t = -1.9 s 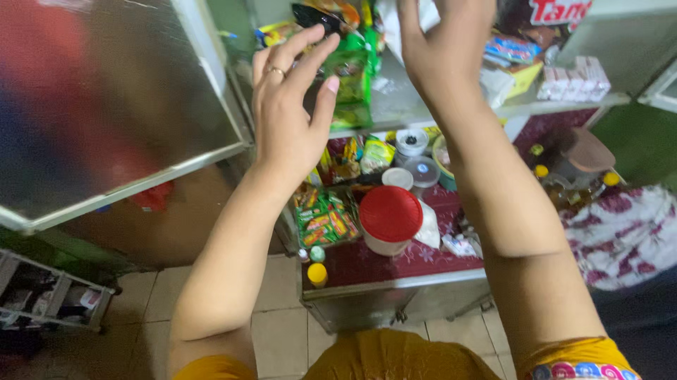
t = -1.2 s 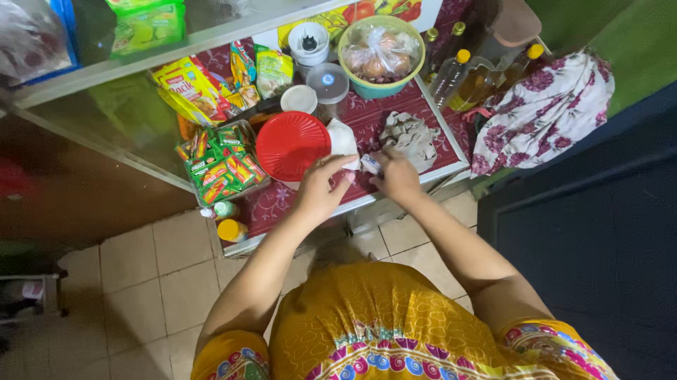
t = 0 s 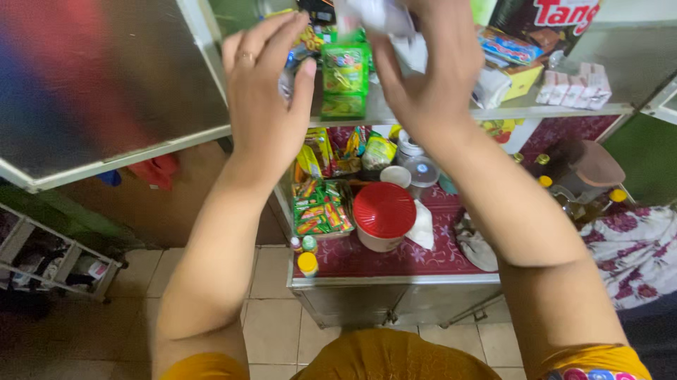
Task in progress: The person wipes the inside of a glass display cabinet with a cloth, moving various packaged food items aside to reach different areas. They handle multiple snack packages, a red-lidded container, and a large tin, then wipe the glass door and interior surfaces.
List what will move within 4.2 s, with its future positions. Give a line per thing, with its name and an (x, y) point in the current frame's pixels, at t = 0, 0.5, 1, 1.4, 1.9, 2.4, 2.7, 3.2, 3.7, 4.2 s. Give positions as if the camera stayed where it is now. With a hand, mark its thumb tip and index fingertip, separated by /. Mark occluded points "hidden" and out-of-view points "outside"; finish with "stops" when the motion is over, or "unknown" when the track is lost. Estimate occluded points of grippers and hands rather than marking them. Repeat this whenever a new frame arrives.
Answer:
small jar with yellow lid: (308, 263) (308, 263) (308, 263) (308, 263) (308, 263) (319, 261) (356, 271) (396, 267) (381, 283) (363, 273)
grey wiping cloth: (475, 243) (475, 243) (475, 243) (475, 243) (475, 243) (475, 243) (488, 226) (466, 251) (392, 264) (378, 260)
left hand: (310, 67)/(303, 19) (296, 28)/outside (284, 80)/(278, 32) (299, 188)/(296, 158) (311, 274)/(299, 253) (328, 271)/(310, 259) (362, 282)/(345, 264) (406, 282)/(387, 258) (393, 294)/(383, 267) (373, 285)/(362, 262)

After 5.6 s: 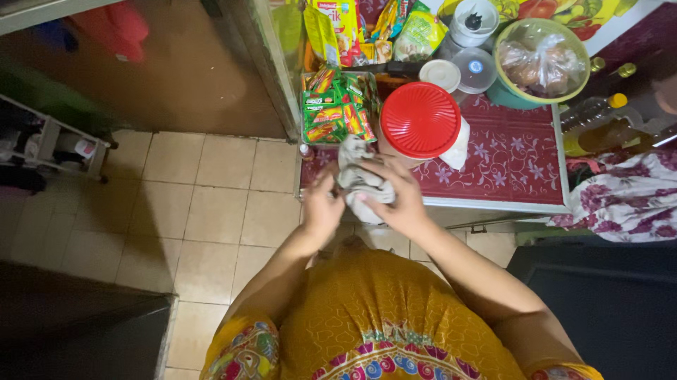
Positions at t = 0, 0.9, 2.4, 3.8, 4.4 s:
small jar with yellow lid: hidden (358, 181) (358, 181) (341, 176) outside
small bottle with green cap: hidden (329, 175) (333, 178) (325, 172) outside
small purple bottle with white cap: (306, 151) (306, 151) (370, 174) (288, 173) outside
grey wiping cloth: (363, 182) (395, 190) (464, 175) (476, 165) (476, 165)
left hand: (347, 186)/(339, 167) (340, 182)/(326, 161) (381, 186)/(373, 177) (302, 184)/(293, 169) outside
right hand: (363, 196)/(368, 167) (387, 185)/(396, 167) (478, 161)/(486, 152) (320, 184)/(331, 162) (327, 22)/outside

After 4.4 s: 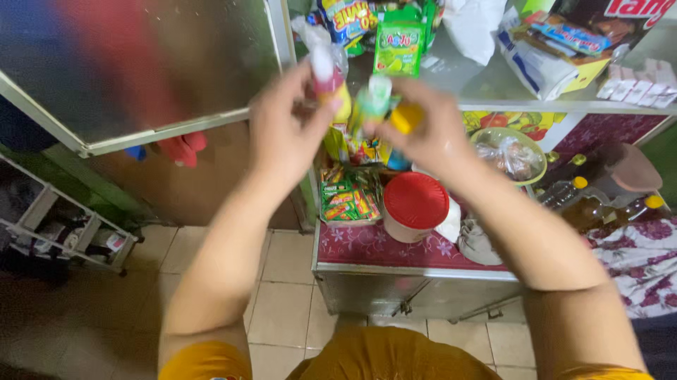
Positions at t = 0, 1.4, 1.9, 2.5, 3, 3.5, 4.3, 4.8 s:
clear pack of small pink-white boxes: (638, 87) (638, 87) (638, 87) (638, 87) (638, 87) (638, 87) (672, 120) (449, 198)

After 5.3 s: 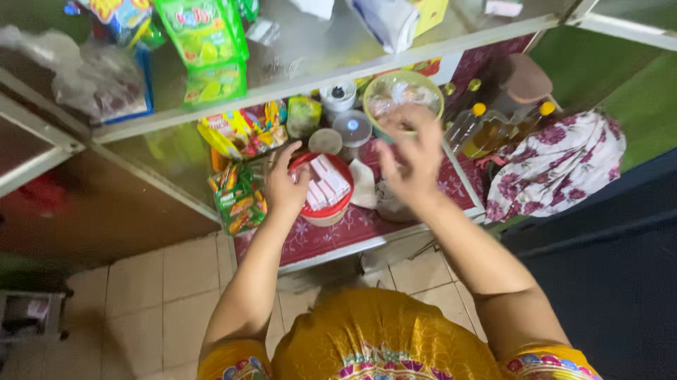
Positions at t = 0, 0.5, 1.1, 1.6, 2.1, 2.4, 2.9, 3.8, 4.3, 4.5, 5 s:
clear pack of small pink-white boxes: (325, 182) (325, 182) (325, 182) (325, 182) (325, 182) (325, 182) (325, 182) (326, 181) (318, 166) (317, 169) (312, 168)
single small pink and green box: (504, 8) (504, 8) (504, 8) (504, 8) (504, 8) (504, 8) outside (348, 155) (328, 159) (328, 165) (323, 167)
bunch of sachets with yellow carton: (400, 19) outside (442, 102) (471, 166) (436, 163) stops
left hand: (303, 167)/(298, 143) (346, 143)/(347, 117) (346, 156)/(348, 134) (400, 187)/(405, 172) (404, 194)/(408, 178) (396, 180)/(399, 163) (320, 178)/(318, 161) (307, 172)/(304, 167) (311, 179)/(313, 174) (310, 178)/(313, 172) (308, 178)/(307, 170)
right hand: (377, 144)/(385, 127) (381, 35)/outside unknown

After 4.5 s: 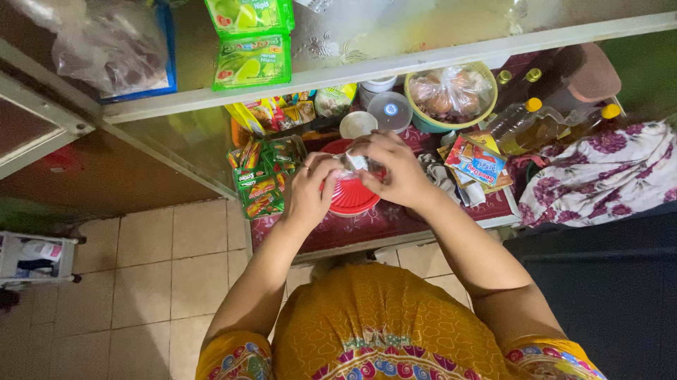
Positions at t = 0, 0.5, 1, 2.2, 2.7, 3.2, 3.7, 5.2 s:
filled white plastic bag: outside outside outside outside outside (419, 57) (482, 162) (398, 168)
strip of green lime drink sachets: (252, 38) (252, 38) (252, 38) (252, 38) (252, 38) (252, 38) (252, 38) (253, 10)
left hand: (336, 172)/(339, 167) (334, 173)/(333, 165) (331, 172)/(329, 155) (378, 138)/(378, 115) (327, 157)/(324, 140) (340, 176)/(340, 160) (396, 178)/(400, 164) (243, 142)/(218, 105)
right hand: (363, 177)/(356, 154) (359, 175)/(348, 155) (348, 176)/(348, 159) (430, 33)/(444, 4) outside unknown

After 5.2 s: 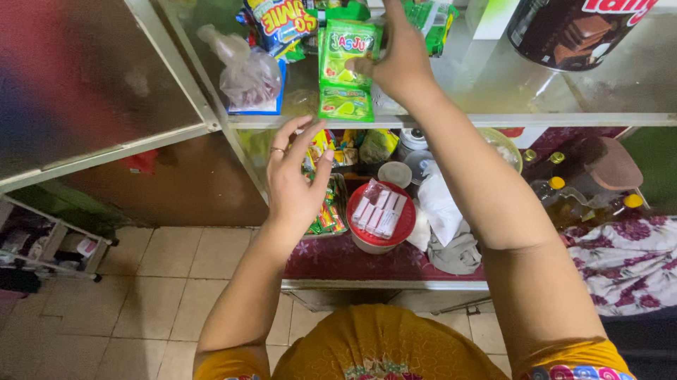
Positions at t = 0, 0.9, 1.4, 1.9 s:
strip of green lime drink sachets: (347, 68) (317, 190) (318, 229) (344, 242)
left hand: (328, 153)/(321, 122) (295, 195)/(304, 174) (302, 230)/(305, 218) (332, 241)/(333, 232)
right hand: (349, 64)/outside (376, 85)/(370, 62) unknown

